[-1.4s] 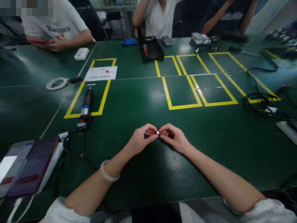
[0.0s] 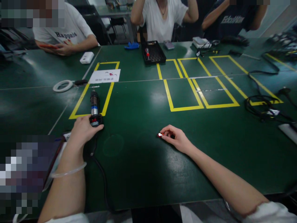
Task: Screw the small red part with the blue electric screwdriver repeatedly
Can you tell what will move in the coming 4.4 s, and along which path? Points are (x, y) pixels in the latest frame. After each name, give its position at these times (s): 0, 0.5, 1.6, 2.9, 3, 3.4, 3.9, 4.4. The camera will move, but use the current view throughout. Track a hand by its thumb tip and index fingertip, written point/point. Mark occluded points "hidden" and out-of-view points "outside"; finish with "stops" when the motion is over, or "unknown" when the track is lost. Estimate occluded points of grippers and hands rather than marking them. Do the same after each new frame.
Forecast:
black and blue electric screwdriver: (122, 111) (136, 112) (159, 115) (89, 107) stops
small red part: (160, 135) (161, 132) (162, 132) (89, 122) (91, 121) (91, 115) (161, 137) (162, 133)
right hand: (162, 137)/(160, 134) (163, 134)/(162, 133) (168, 132)/(165, 131) (166, 135)/(162, 131) (166, 134)/(162, 131) (166, 134)/(161, 132) (161, 141)/(159, 134) (162, 137)/(162, 131)

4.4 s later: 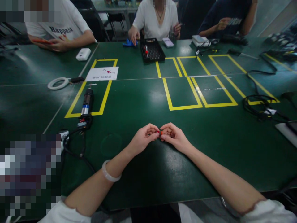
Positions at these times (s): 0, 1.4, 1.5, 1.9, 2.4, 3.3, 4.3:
black and blue electric screwdriver: (86, 107) (86, 107) (86, 107) (87, 106) (100, 106) (159, 115) (152, 111)
small red part: (161, 133) (160, 134) (160, 134) (159, 135) (160, 133) (160, 130) (151, 129)
left hand: (161, 134)/(159, 132) (156, 132)/(157, 128) (154, 130)/(156, 126) (96, 120)/(85, 116) (112, 123)/(104, 115) (160, 138)/(155, 119) (152, 130)/(148, 114)
right hand: (161, 137)/(161, 131) (161, 137)/(161, 133) (161, 137)/(161, 133) (161, 137)/(160, 133) (161, 136)/(162, 132) (163, 133)/(161, 132) (167, 132)/(163, 130)

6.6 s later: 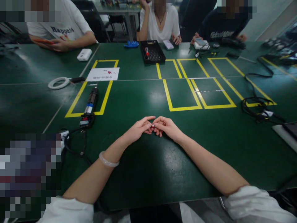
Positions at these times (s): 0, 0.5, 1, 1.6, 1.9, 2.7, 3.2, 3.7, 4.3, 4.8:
black and blue electric screwdriver: (91, 105) (91, 105) (91, 105) (91, 105) (91, 105) (119, 107) (154, 109) (154, 108) (137, 108) (95, 105)
small red part: (153, 126) (153, 125) (154, 124) (154, 123) (154, 124) (154, 123) (158, 122) (156, 122) (134, 123) (94, 119)
left hand: (153, 124)/(156, 119) (154, 126)/(153, 125) (154, 127)/(152, 123) (152, 127)/(152, 120) (116, 115)/(110, 103) (125, 125)/(116, 115) (155, 130)/(151, 112) (157, 125)/(150, 111) (137, 123)/(132, 109) (99, 118)/(90, 110)
right hand: (153, 124)/(154, 125) (153, 127)/(155, 124) (155, 127)/(155, 122) (155, 126)/(155, 123) (155, 127)/(155, 123) (155, 126)/(155, 122) (158, 124)/(157, 121) (161, 122)/(158, 118) (161, 122)/(157, 120) (161, 122)/(157, 121)

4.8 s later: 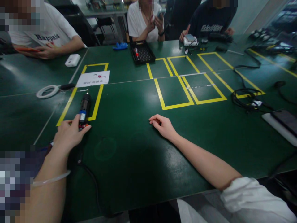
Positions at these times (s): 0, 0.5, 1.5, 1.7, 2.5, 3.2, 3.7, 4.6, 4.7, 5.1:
black and blue electric screwdriver: (84, 111) (78, 110) (76, 112) (76, 112) (76, 112) (76, 112) (76, 112) (128, 110) (135, 110) (142, 109)
small red part: (85, 126) (81, 125) (145, 127) (146, 127) (146, 126) (145, 126) (146, 125) (148, 122) (149, 121) (151, 122)
left hand: (91, 124)/(81, 116) (88, 124)/(80, 124) (145, 123)/(148, 123) (146, 126)/(146, 127) (147, 130)/(145, 125) (147, 129)/(144, 126) (85, 126)/(71, 118) (136, 128)/(128, 116) (142, 129)/(135, 116) (149, 129)/(142, 115)
right hand: (153, 122)/(149, 121) (153, 122)/(149, 122) (145, 131)/(144, 128) (146, 130)/(146, 127) (146, 128)/(148, 126) (147, 129)/(146, 126) (148, 128)/(147, 124) (151, 124)/(149, 121) (152, 124)/(150, 120) (152, 124)/(149, 122)

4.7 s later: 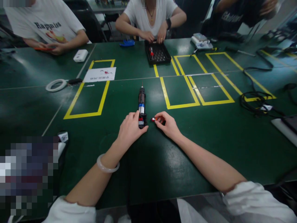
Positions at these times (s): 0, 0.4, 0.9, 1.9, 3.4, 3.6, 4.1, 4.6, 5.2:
black and blue electric screwdriver: (142, 107) (148, 107) (148, 107) (118, 106) (82, 106) stops
small red part: (153, 119) (155, 121) (154, 120) (117, 123) (82, 115) (105, 107) (153, 122) (152, 121) (150, 121)
left hand: (146, 126)/(140, 113) (153, 127)/(147, 113) (154, 127)/(147, 111) (121, 122)/(115, 110) (88, 116)/(84, 116) (107, 111)/(105, 109) (153, 121)/(155, 114) (150, 125)/(152, 119) (151, 123)/(151, 121)
right hand: (156, 122)/(155, 118) (156, 122)/(154, 121) (160, 121)/(156, 119) (156, 122)/(153, 122) (156, 122)/(153, 123) (157, 122)/(153, 123) (153, 127)/(150, 122) (153, 124)/(151, 120) (153, 123)/(153, 118)

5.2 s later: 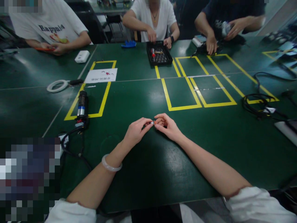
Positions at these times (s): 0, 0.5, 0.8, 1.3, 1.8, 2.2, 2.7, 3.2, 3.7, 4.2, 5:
black and blue electric screwdriver: (82, 109) (82, 109) (82, 109) (91, 109) (142, 110) (148, 110) (148, 110) (148, 109) (123, 110) (91, 108) (87, 106)
small red part: (152, 123) (153, 125) (152, 125) (152, 125) (154, 123) (156, 121) (154, 122) (151, 122) (123, 125) (90, 121) (89, 114)
left hand: (153, 125)/(153, 123) (139, 117)/(139, 113) (94, 121)/(79, 115) (100, 125)/(92, 117) (147, 129)/(142, 112) (152, 129)/(148, 112) (153, 129)/(148, 113) (153, 123)/(147, 110) (125, 125)/(117, 113) (95, 121)/(85, 115) (95, 115)/(90, 114)
right hand: (155, 125)/(155, 120) (154, 127)/(154, 124) (154, 128)/(153, 124) (154, 128)/(153, 124) (157, 125)/(156, 122) (157, 123)/(156, 121) (158, 124)/(153, 122) stops

